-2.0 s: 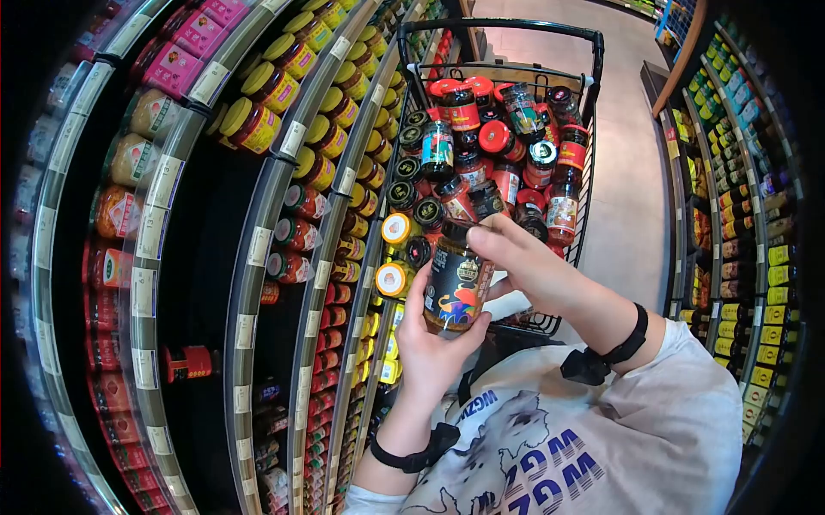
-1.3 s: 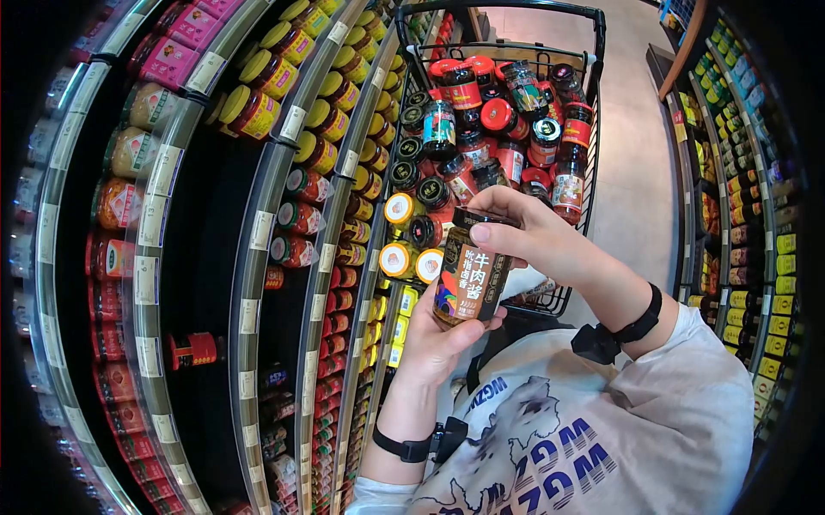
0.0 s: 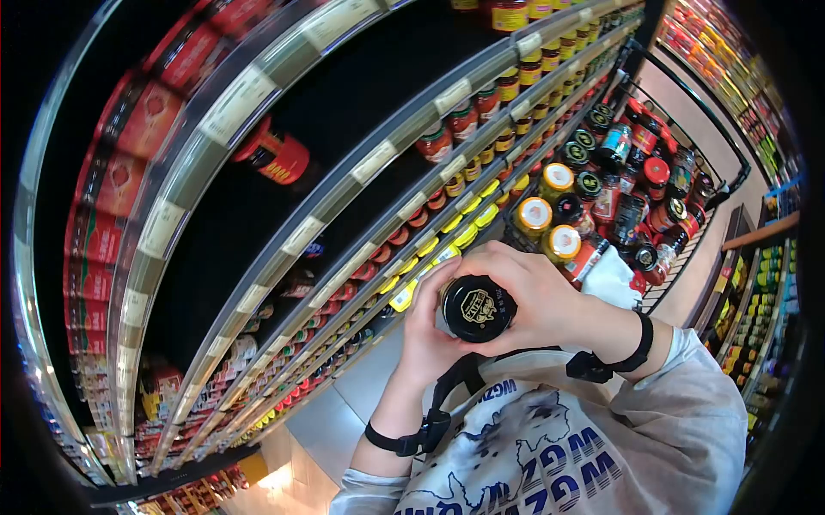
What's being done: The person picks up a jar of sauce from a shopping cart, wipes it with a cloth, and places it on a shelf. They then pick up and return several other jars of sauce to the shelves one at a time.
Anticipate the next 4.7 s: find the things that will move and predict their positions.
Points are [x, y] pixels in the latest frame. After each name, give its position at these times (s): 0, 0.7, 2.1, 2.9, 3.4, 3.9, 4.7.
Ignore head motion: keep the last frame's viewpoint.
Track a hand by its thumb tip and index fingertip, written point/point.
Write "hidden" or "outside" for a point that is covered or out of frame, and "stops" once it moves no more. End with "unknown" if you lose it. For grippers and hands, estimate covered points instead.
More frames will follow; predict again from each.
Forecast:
black-lidded beef sauce jar: [476, 308] [313, 375] [344, 390] [376, 383] [363, 395] [356, 393] [352, 398]
dark sauce jar with colorful label: hidden [250, 317] [286, 289] [287, 284] stops
left hand: [492, 335]/[452, 267] [343, 386]/[314, 351] [358, 395]/[338, 375] [390, 383]/[367, 370] [375, 384]/[346, 385] [367, 382]/[344, 384] [343, 410]/[358, 376]
right hand: [469, 341]/[461, 271] [320, 402]/[286, 358] [286, 296]/[283, 267] [288, 300]/[286, 268] [285, 304]/[285, 268] [286, 302]/[286, 263] [291, 301]/[286, 260]

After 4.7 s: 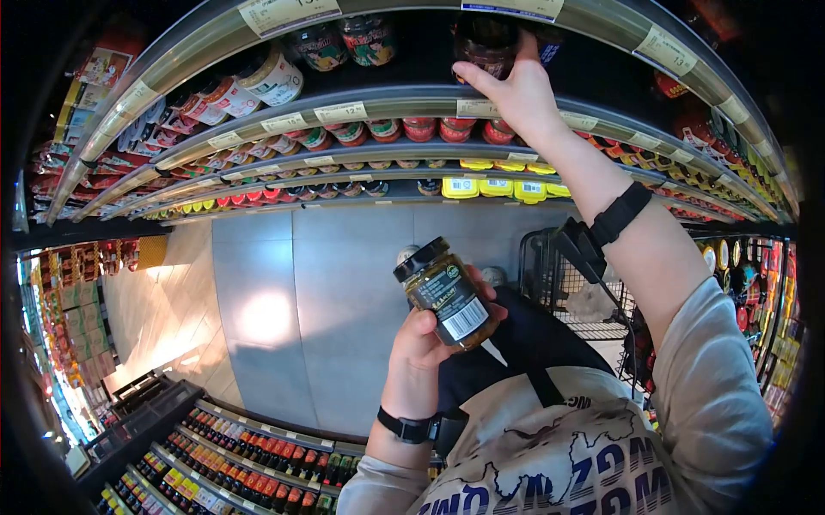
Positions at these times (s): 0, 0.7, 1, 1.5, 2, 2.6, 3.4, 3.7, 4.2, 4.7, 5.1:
black-lidded beef sauce jar: [447, 296] [448, 303] [445, 304] [450, 304] [454, 301] [447, 299] [462, 314] [488, 317] [460, 305] [446, 307] [447, 307]
dark sauce jar with colorful label: [485, 49] [484, 50] [480, 53] [480, 53] [480, 53] [487, 48] [589, 114] hidden outside stops
left hand: [429, 311]/[473, 264] [392, 330]/[471, 271] [389, 330]/[466, 272] [395, 332]/[472, 273] [397, 326]/[479, 270] [400, 327]/[471, 272] [430, 347]/[484, 284] [459, 353]/[515, 295] [442, 340]/[490, 281] [429, 342]/[474, 287] [430, 339]/[475, 286]
right hand: [459, 72]/[508, 28] [456, 68]/[500, 29] [532, 51]/[510, 41] [529, 55]/[507, 48] [511, 67]/[508, 46] [456, 62]/[506, 22] [640, 198]/[688, 185] unknown

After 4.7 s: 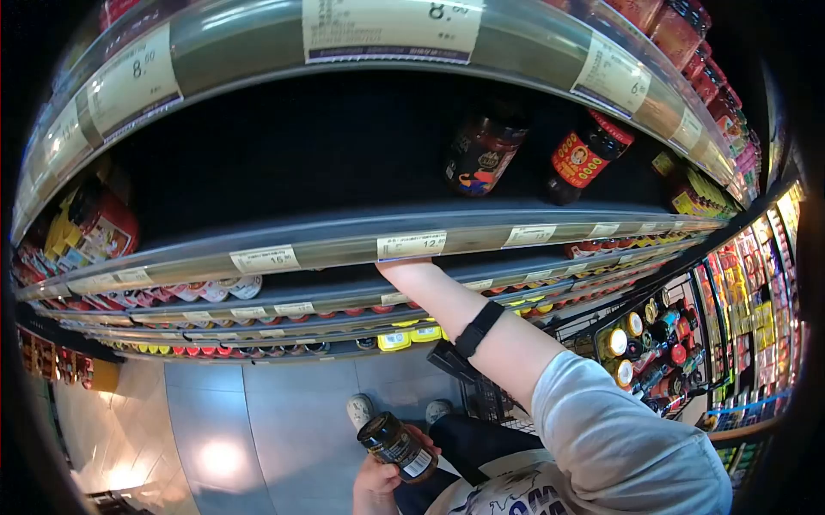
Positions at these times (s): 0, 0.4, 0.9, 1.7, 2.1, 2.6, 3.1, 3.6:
black-lidded beef sauce jar: [398, 448] [400, 448] [409, 449] [395, 467] [362, 464] [336, 405] [382, 343] [387, 273]
dark sauce jar with brown label: hidden hidden [392, 271] [392, 345] [375, 150] [381, 142] [370, 156] [370, 156]
left hand: [392, 471]/[416, 431] [392, 470]/[416, 430] [405, 472]/[425, 430] [389, 492]/[415, 447] [363, 499]/[379, 439] [350, 440]/[357, 381] [395, 383]/[379, 351] [380, 345]/[349, 281]
right hand: [366, 234]/[375, 226] [372, 241]/[383, 230] [371, 289]/[395, 248] [407, 383]/[397, 359] [339, 170]/[403, 99] [342, 149]/[412, 82] [374, 364]/[388, 319] [374, 280]/[385, 238]

